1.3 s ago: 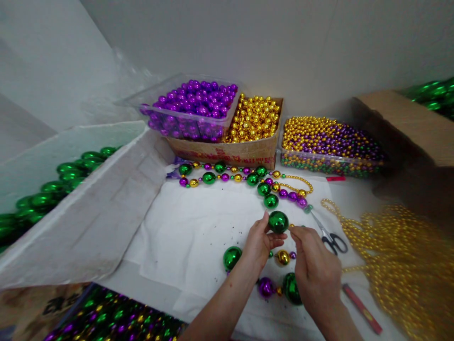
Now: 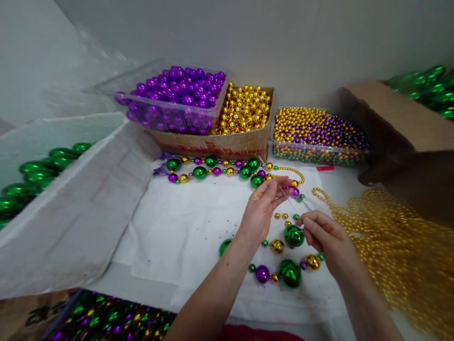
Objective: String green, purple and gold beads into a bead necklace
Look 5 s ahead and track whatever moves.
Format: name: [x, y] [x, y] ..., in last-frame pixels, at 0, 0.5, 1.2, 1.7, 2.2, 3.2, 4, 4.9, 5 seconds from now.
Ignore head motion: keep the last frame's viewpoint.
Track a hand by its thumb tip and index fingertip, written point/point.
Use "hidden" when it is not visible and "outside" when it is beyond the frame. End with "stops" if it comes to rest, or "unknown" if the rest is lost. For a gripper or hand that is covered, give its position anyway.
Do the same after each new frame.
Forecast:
large green bead: [294, 237] [295, 238] [278, 243] [277, 247] stops
long beading needle: [288, 199] [359, 159] [374, 189] [378, 185] [314, 208] [293, 233] [283, 212] [316, 216] [316, 213]
small gold bead: [277, 216] [277, 216] [277, 216] [277, 216] [278, 215] [266, 202] [287, 218] [301, 258] [301, 258]
left hand: [276, 182]/[284, 179] [303, 255]/[300, 223] [264, 254]/[287, 239] [262, 259]/[287, 246] [279, 218]/[283, 216] [265, 203]/[268, 202] [287, 211]/[290, 214] [290, 216]/[292, 217] [292, 210]/[295, 210]
right hand: [303, 219]/[300, 225] [340, 219]/[337, 227] [356, 239]/[358, 236] [355, 240]/[356, 239] [320, 241]/[315, 234] [310, 256]/[307, 256] [303, 234]/[299, 230] [337, 239]/[329, 237] [335, 239]/[328, 237]

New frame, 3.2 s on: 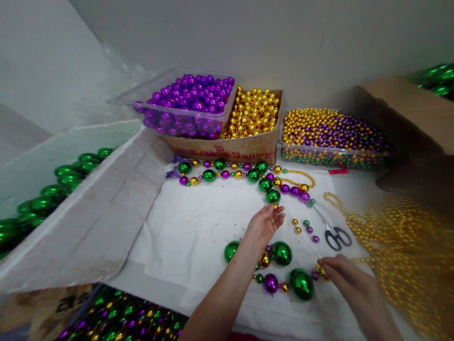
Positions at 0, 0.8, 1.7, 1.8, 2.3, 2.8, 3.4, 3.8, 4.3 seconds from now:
long beading needle: [304, 241] [293, 218] [329, 223] [328, 220] [327, 217] [318, 237] [306, 232] [305, 234] [303, 240]
small gold bead: [275, 207] [297, 224] [311, 266] stops
medium purple bead: [295, 192] [295, 192] [295, 192] [295, 192] [298, 190] [289, 206] [279, 206] stops
left hand: [274, 207]/[277, 206] [297, 217]/[300, 220] [300, 222]/[302, 223] [303, 216]/[306, 215] [302, 193]/[302, 188] [285, 205]/[288, 198] [276, 204]/[280, 197] [274, 204]/[277, 202] [276, 206]/[276, 203]
right hand: [323, 267]/[319, 266] [315, 242]/[310, 237] [353, 250]/[343, 246] [351, 249]/[342, 246] [341, 249]/[332, 248] [333, 264]/[322, 259] [329, 267]/[320, 261] [331, 271]/[322, 265] [324, 271]/[316, 266]

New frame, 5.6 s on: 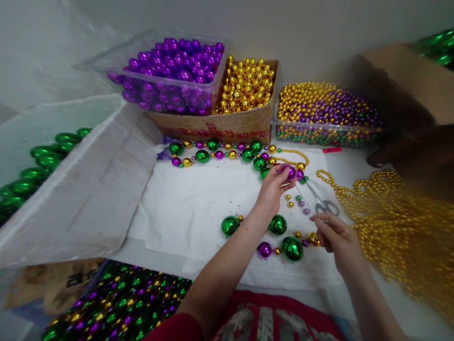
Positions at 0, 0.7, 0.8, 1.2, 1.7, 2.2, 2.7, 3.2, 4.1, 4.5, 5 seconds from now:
long beading needle: [303, 198] [310, 196] [310, 196] [306, 196] [303, 182] [295, 181] [300, 187] [319, 193] [319, 194] [303, 204] [303, 205]
medium purple bead: [289, 172] [304, 182] [304, 185] [301, 184] [310, 190] [303, 197] [305, 222] [304, 225] stops
small green bead: [299, 198] [299, 198] hidden hidden hidden hidden hidden hidden [294, 187] [286, 178] [284, 177]
left hand: [290, 170]/[289, 168] [303, 177]/[303, 173] [304, 181]/[304, 179] [301, 181]/[302, 178] [309, 178]/[311, 183] [302, 186]/[304, 189] [306, 189]/[309, 194] [300, 201]/[304, 203] [297, 191]/[300, 186] [284, 179]/[285, 175] [281, 179]/[282, 175]
right hand: [314, 219]/[311, 219] [309, 205]/[310, 210] [307, 203]/[310, 209] [304, 201]/[307, 206] [313, 200]/[314, 201] [314, 215]/[314, 199] [312, 213]/[309, 214] [340, 211]/[332, 205] [337, 216]/[331, 213] [323, 227]/[313, 228] [322, 230]/[313, 231]

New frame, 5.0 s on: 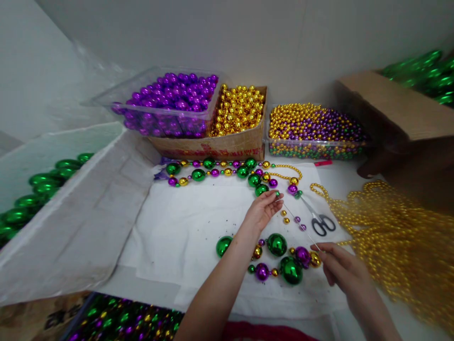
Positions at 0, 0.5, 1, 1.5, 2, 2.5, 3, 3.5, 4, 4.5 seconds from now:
long beading needle: [298, 223] [298, 223] [290, 208] [294, 204] [307, 203] [312, 209] [310, 208] [313, 209] [288, 227] [286, 224]
small green bead: [278, 194] [277, 194] [296, 213] [306, 239] [315, 247] stops
medium gold bead: [294, 181] [294, 181] [294, 181] [294, 181] [294, 181] [294, 181] [294, 181] [287, 180] [267, 195] [267, 193]
left hand: [276, 196]/[277, 193] [276, 196]/[276, 192] [295, 206]/[294, 208] [290, 203]/[291, 204] [274, 189]/[261, 188] [273, 195]/[265, 190] [296, 180]/[296, 179] [287, 178]/[290, 174] [263, 193]/[265, 190] [264, 193]/[264, 191]
right hand: [318, 249]/[311, 250] [318, 250]/[311, 250] [298, 222]/[298, 217] [308, 221]/[304, 222] [324, 224]/[316, 219] [331, 229]/[324, 219] [325, 231]/[318, 223] [328, 234]/[321, 225] [304, 249]/[297, 245] [303, 253]/[297, 248]

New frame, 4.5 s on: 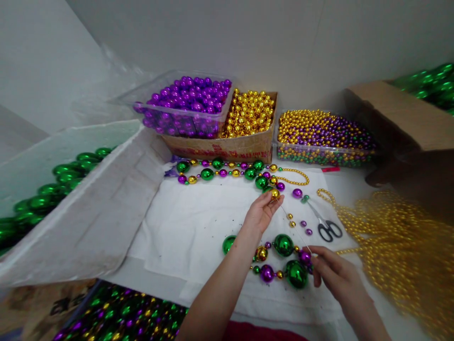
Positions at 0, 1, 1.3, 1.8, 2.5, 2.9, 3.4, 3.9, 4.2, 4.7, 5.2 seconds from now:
long beading needle: [294, 225] [294, 228] [296, 226] [292, 225] [294, 222] [291, 206] [317, 205] [325, 216] [322, 215] [325, 217] [327, 213]
medium gold bead: [275, 194] [277, 194] [279, 195] [273, 195] [282, 203] [297, 217] [329, 231] [341, 244] [313, 252] stops
small purple bead: [303, 224] [303, 224] [303, 224] [303, 224] [303, 224] [303, 224] [303, 224] [303, 224] [303, 224] [304, 221] [299, 204]
left hand: [272, 194]/[272, 192] [274, 194]/[274, 188] [277, 196]/[276, 189] [271, 195]/[273, 191] [281, 201]/[279, 194] [289, 194]/[291, 196] [294, 200]/[295, 198] [288, 214]/[293, 214] [291, 210]/[296, 209] [305, 223]/[310, 224] [302, 202]/[304, 198]
right hand: [310, 255]/[303, 250] [311, 253]/[303, 250] [308, 251]/[301, 244] [305, 249]/[297, 245] [301, 241]/[299, 239] [311, 220]/[305, 214] [342, 223]/[334, 223] [349, 233]/[341, 233] [348, 232]/[338, 230] [345, 235]/[336, 233] [352, 231]/[343, 227]

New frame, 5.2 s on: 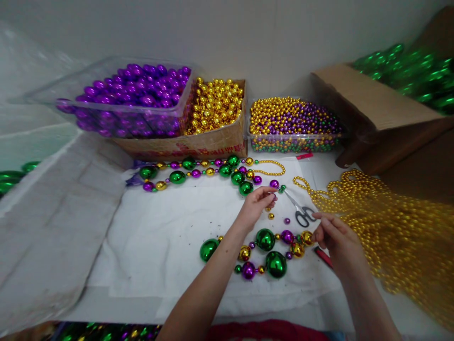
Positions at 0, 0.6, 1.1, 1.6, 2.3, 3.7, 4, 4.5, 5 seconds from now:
long beading needle: [299, 204] [268, 217] [271, 220] [271, 221] [260, 195] [277, 206] [273, 222] [267, 223] [269, 223]
small purple bead: [274, 198] [247, 191] [248, 192] [247, 192] [268, 209] hidden hidden hidden hidden
left hand: [275, 196]/[277, 192] [245, 193]/[246, 191] [246, 193]/[247, 191] [245, 193]/[247, 190] [267, 201]/[271, 206] [238, 194]/[241, 193] [234, 191]/[244, 194] [231, 192]/[238, 194] [230, 192]/[237, 192]
right hand: [321, 218]/[314, 215] [285, 243]/[279, 235] [287, 246]/[281, 236] [288, 247]/[282, 235] [282, 228]/[280, 221] [289, 228]/[282, 225] [285, 239]/[279, 235] [287, 245]/[281, 239] [285, 248]/[280, 242]

